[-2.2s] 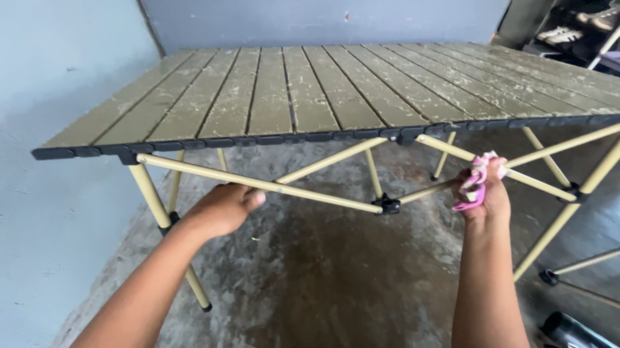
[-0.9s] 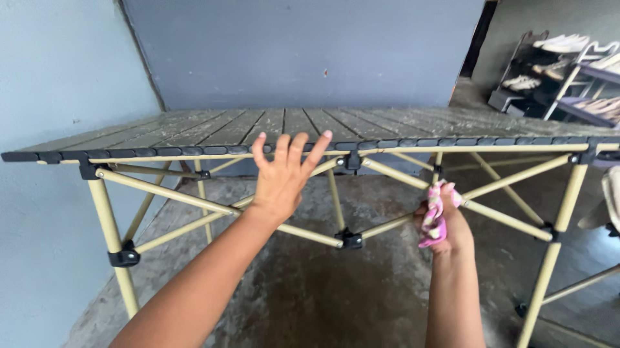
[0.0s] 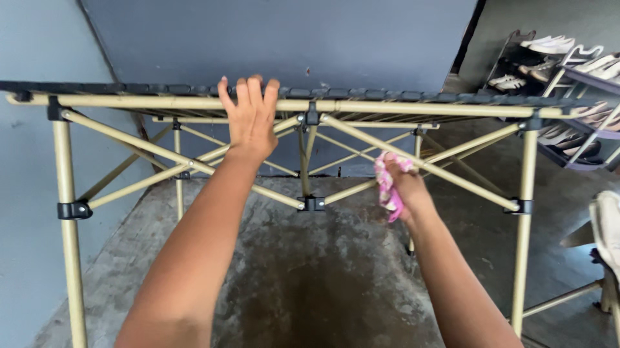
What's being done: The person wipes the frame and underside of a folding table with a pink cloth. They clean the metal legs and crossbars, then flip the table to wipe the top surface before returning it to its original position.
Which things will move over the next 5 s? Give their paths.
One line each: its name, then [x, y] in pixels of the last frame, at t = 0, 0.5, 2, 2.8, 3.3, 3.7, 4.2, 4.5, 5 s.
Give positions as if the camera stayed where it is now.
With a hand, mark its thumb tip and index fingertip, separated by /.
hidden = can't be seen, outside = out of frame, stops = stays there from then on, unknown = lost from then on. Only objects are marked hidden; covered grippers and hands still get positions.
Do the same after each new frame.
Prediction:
khaki folding table: [305, 150] [299, 125] [305, 124] [304, 129] [303, 130] [301, 131] [303, 138] [295, 107] [295, 111]
pink checkered cloth: [389, 184] [376, 150] [351, 125] [353, 131] [354, 134] [351, 136] [350, 136] [360, 135] [316, 87]
left hand: [265, 129]/[272, 82] [277, 97]/[282, 63] [286, 105]/[286, 79] [283, 109]/[291, 79] [288, 101]/[304, 83] [279, 105]/[297, 88] [289, 102]/[286, 90] [269, 121]/[268, 109] [254, 115]/[253, 102]
right hand: [390, 155]/[383, 161] [377, 129]/[372, 130] [352, 113]/[350, 116] [354, 117]/[352, 119] [354, 121]/[350, 122] [350, 123]/[346, 126] [350, 123]/[347, 127] [362, 121]/[360, 123] [318, 86]/[325, 68]

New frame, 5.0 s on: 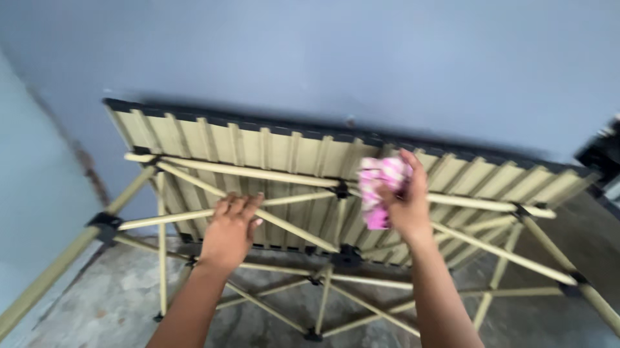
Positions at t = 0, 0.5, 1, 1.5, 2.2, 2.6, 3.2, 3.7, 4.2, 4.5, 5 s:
khaki folding table: [334, 227] [321, 232] [306, 224] [314, 230] stops
pink checkered cloth: [380, 189] [255, 179] [238, 177] [102, 119] [131, 147] [120, 132] [127, 122] [146, 119] [155, 118] [162, 143] [183, 143]
left hand: [257, 220]/[259, 195] [235, 225]/[249, 202] [196, 206]/[199, 204] [207, 223]/[203, 228] [203, 220]/[202, 223] [203, 224]/[203, 226] [130, 196]/[121, 193] [125, 200]/[125, 198] [135, 197]/[120, 189] stops
right hand: [382, 187]/[402, 157] [261, 194]/[246, 168] [251, 193]/[232, 170] [138, 138]/[96, 106] [150, 158]/[132, 146] [147, 145]/[119, 130] [157, 149]/[122, 126] [172, 146]/[144, 126] [177, 145]/[160, 120] [175, 156]/[160, 146] [193, 156]/[185, 139]

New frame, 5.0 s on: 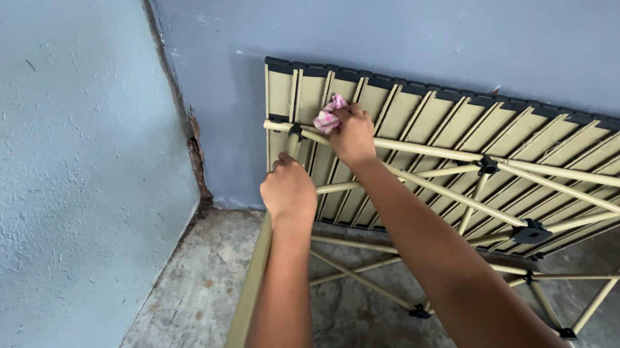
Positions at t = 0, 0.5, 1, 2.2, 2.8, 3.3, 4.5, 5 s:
pink checkered cloth: [329, 115] [341, 105] [364, 123] [394, 114] [422, 118] [427, 126] [476, 130] [463, 160]
left hand: [293, 166]/[280, 158] [297, 164]/[279, 159] [293, 164]/[281, 164] [295, 167]/[281, 171] [284, 170]/[278, 171] [283, 170]/[277, 175] [289, 169]/[279, 170] [368, 179]/[355, 151]
right hand: [338, 128]/[333, 111] [360, 130]/[343, 104] [376, 140]/[360, 120] [394, 133]/[406, 103] [437, 136]/[442, 112] [436, 139]/[442, 105] [480, 141]/[488, 117] [470, 158]/[471, 138]

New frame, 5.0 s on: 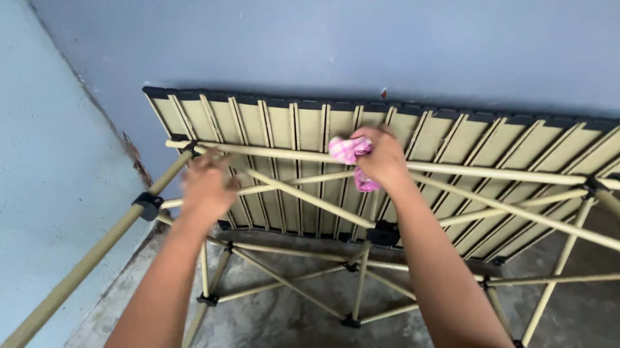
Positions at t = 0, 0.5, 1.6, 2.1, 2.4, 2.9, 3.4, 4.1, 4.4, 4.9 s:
pink checkered cloth: [354, 157] [380, 125] [419, 118] [413, 132] [405, 156] [435, 155] [444, 142] [459, 152] [485, 146] [494, 161]
left hand: [241, 179]/[233, 154] [344, 140]/[348, 103] [334, 137]/[340, 90] stops
right hand: [361, 155]/[356, 135] [385, 136]/[388, 112] [425, 135]/[428, 113] [420, 145]/[423, 120] [419, 155]/[413, 135] [446, 170]/[439, 143] [454, 159]/[450, 123] [467, 169]/[470, 141] [493, 153]/[501, 132] [509, 163]/[504, 140]

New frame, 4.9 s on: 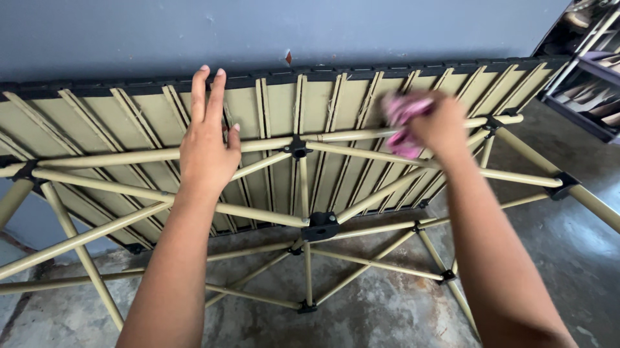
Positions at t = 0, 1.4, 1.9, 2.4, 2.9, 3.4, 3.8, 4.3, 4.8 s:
pink checkered cloth: [406, 120] [462, 95] [448, 123] [443, 131] [473, 114] [464, 113] [502, 107] [484, 118] [483, 122]
left hand: [230, 132]/[220, 72] [232, 133]/[219, 72] [233, 130]/[220, 70] [233, 129]/[219, 71] [231, 129]/[217, 73] [231, 129]/[215, 74] [232, 129]/[215, 75] [225, 128]/[209, 74] [221, 130]/[203, 76]
right hand: [419, 119]/[411, 96] [471, 99]/[479, 77] [459, 120]/[454, 99] [453, 130]/[452, 112] [488, 117]/[492, 96] [474, 115]/[488, 93] [510, 110]/[520, 94] [497, 118]/[503, 98] [497, 118]/[501, 108]

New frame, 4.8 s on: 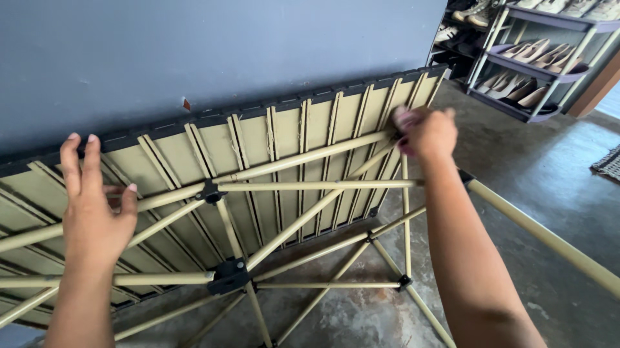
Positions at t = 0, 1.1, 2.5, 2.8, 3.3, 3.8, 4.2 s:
pink checkered cloth: [407, 127] [427, 99] [407, 102] [422, 172] [381, 184] [416, 162] [394, 183]
left hand: [128, 189]/[91, 139] [129, 191]/[92, 139] [137, 191]/[99, 140] [148, 195]/[96, 135] [162, 190]/[116, 133] [163, 189]/[121, 134] [170, 184]/[128, 135]
right hand: [417, 121]/[419, 111] [433, 107]/[440, 84] [411, 99]/[412, 89] [425, 174]/[412, 158] [380, 172]/[372, 175] [389, 156]/[400, 144] [395, 174]/[396, 167]

